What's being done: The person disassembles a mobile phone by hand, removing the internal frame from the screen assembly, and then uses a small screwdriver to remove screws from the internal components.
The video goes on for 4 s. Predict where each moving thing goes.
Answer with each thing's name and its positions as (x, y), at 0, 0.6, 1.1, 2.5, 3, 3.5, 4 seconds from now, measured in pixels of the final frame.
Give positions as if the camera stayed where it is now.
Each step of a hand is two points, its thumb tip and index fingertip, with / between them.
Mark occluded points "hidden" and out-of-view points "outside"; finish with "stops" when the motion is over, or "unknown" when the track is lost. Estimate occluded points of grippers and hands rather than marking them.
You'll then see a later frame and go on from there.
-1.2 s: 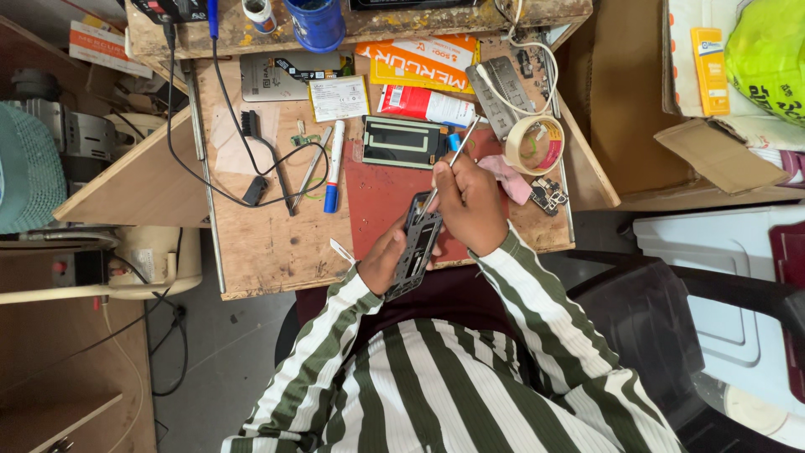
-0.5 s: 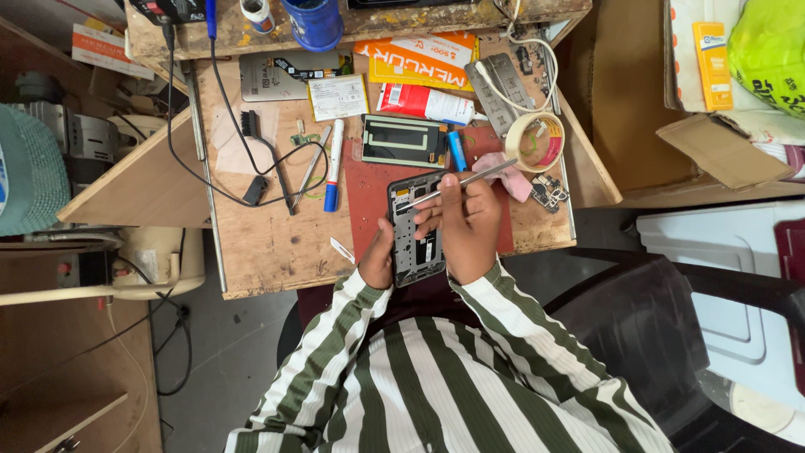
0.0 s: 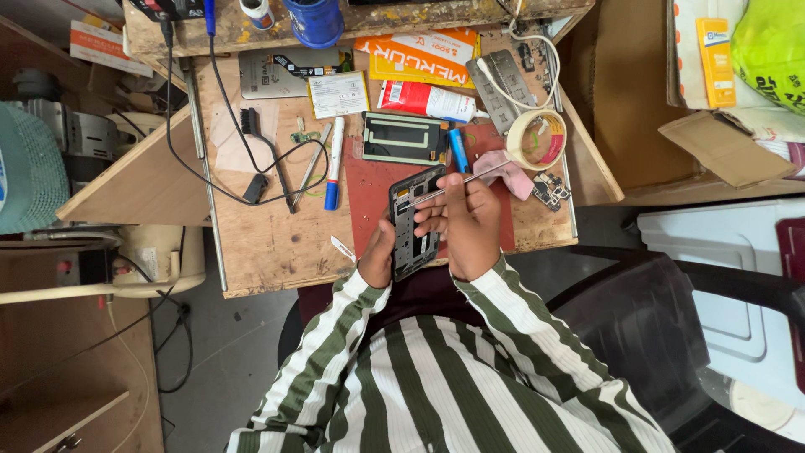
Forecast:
gray phone frame: (415, 224) (412, 224) (416, 214) (419, 206) (422, 207) (413, 223) (417, 238)
thin metal tool: (455, 185) (448, 191) (443, 194) (446, 188) (450, 188) (478, 177) (470, 168)
left hand: (380, 218)/(412, 198) (383, 223)/(411, 187) (388, 229)/(412, 187) (397, 227)/(416, 185) (402, 230)/(419, 188) (374, 213)/(408, 199) (378, 219)/(419, 211)

